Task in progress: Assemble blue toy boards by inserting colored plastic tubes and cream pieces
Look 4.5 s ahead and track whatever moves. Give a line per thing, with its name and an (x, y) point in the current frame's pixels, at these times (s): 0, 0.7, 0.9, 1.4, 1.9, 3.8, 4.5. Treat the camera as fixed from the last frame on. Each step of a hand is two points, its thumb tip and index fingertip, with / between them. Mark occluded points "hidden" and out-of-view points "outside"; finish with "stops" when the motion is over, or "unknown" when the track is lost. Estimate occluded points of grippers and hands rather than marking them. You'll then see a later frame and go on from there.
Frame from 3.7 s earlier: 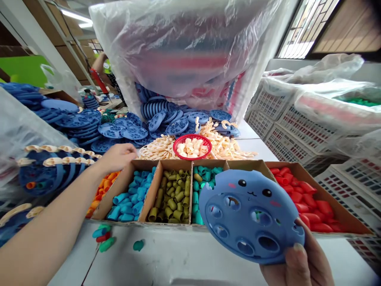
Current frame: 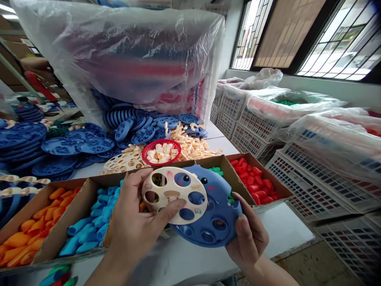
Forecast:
blue toy board with face: (210, 210) (201, 212) (195, 208) (196, 196) (197, 197) (207, 250) (193, 246)
cream disc with holes: (174, 195) (178, 214) (155, 252) (195, 228) (189, 224) (198, 285) (186, 265)
left hand: (175, 199)/(156, 168) (180, 212)/(181, 193) (162, 212)/(162, 200) (181, 223)/(177, 218) (176, 206)/(160, 232) (175, 252)/(183, 220) (187, 275)/(192, 239)
right hand: (239, 215)/(238, 197) (220, 218)/(220, 199) (225, 218)/(225, 198) (234, 213)/(233, 195) (235, 211)/(233, 194) (240, 264)/(230, 235) (236, 237)/(232, 218)

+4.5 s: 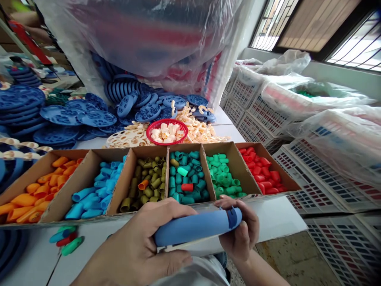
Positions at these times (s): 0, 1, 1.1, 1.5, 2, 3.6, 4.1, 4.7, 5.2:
blue toy board with face: (198, 226) (190, 222) (192, 223) (193, 216) (216, 205) (209, 216) (207, 210) (189, 211) (188, 214)
cream disc with holes: (190, 242) (193, 238) (194, 238) (194, 235) (214, 221) hidden hidden hidden hidden
teal plastic tube: (111, 239) (111, 239) (111, 239) (111, 239) (111, 239) (111, 239) (111, 241) (175, 241) (189, 208)
left hand: (191, 251)/(199, 219) (183, 243)/(199, 212) (185, 244)/(199, 210) (195, 227)/(195, 216) (190, 221)/(186, 188) (181, 236)/(167, 192) (119, 241)/(114, 238) (168, 248)/(168, 233) (174, 199)/(167, 185)
right hand: (242, 221)/(241, 203) (220, 239)/(210, 211) (219, 239)/(212, 211) (216, 232)/(213, 209) (257, 227)/(261, 206) (223, 229)/(233, 216) (218, 216)/(224, 212) (210, 217)/(208, 212) (212, 221)/(209, 213)

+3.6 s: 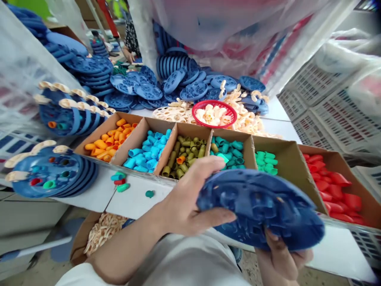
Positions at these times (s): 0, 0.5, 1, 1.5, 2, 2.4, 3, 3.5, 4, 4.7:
blue toy board with face: (260, 209) (247, 201) (228, 196) (228, 198) (248, 216) (256, 212) (271, 220) (285, 222) (303, 218) (296, 228)
teal plastic tube: (150, 194) (149, 194) (230, 218) (228, 193) (248, 200) (262, 205) (275, 211) (292, 214) (306, 206) (306, 221)
light green plastic tube: (223, 158) (223, 158) (223, 158) (223, 158) (223, 158) (234, 153) (254, 145) hidden hidden (285, 210)
left hand: (230, 215)/(225, 168) (154, 196)/(150, 192) (224, 221)/(220, 207) (224, 178)/(224, 161) (248, 186)/(251, 177) (220, 157)/(224, 159) (252, 149)/(250, 149) (305, 154)/(295, 161) (334, 230)/(324, 218) (326, 184)/(321, 178)
right hand: (265, 227)/(282, 219) (262, 212)/(269, 211) (253, 210)/(251, 204) (256, 214)/(253, 205) unknown

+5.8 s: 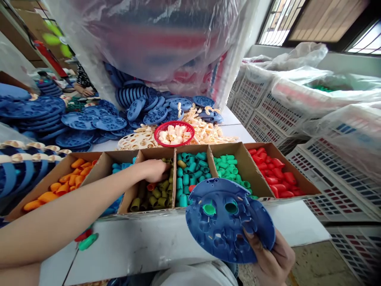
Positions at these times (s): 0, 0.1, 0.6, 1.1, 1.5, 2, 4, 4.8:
blue toy board with face: (229, 220) (227, 219) (218, 216) (218, 216) (218, 216) (215, 219) (215, 216) (220, 201)
teal plastic tube: (231, 207) (228, 206) (220, 203) (219, 204) (218, 203) (214, 206) (214, 203) (225, 190)
light green plastic tube: (209, 209) (206, 208) (198, 209) (197, 210) (197, 210) (194, 212) (194, 209) (204, 192)
light blue plastic tube: hidden hidden hidden hidden (129, 168) hidden (62, 163) (198, 229)
orange plastic tube: hidden hidden hidden hidden hidden hidden (86, 161) (198, 210)
left hand: (168, 178)/(166, 173) (168, 177)/(165, 174) (139, 162)/(138, 161) (122, 171)/(128, 167) (137, 172)/(132, 172) (137, 169)/(134, 165) (85, 157)/(79, 165) (198, 233)/(204, 225)
right hand: (244, 231)/(250, 221) (241, 229)/(248, 219) (232, 222)/(236, 215) (230, 223)/(238, 216) (229, 224)/(236, 217) (227, 225)/(232, 220) (229, 222)/(229, 218) (237, 213)/(236, 208)

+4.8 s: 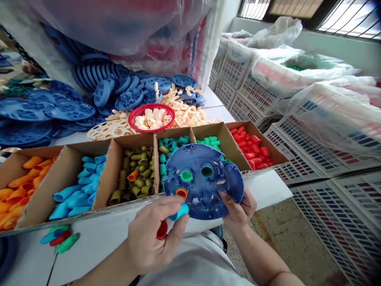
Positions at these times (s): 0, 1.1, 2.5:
blue toy board with face: (203, 182) (199, 183) (188, 187)
teal plastic tube: (207, 171) (204, 172) (191, 178)
red plastic tube: (161, 230) (139, 186) (204, 210)
olive plastic tube: hidden (140, 202) (169, 196)
light blue plastic tube: (180, 211) (194, 208) (186, 215)
left hand: (181, 215)/(185, 207) (143, 184)/(142, 180) (182, 199)/(178, 176)
right hand: (218, 190)/(217, 186) (215, 188)/(214, 187) (206, 192)/(204, 191)

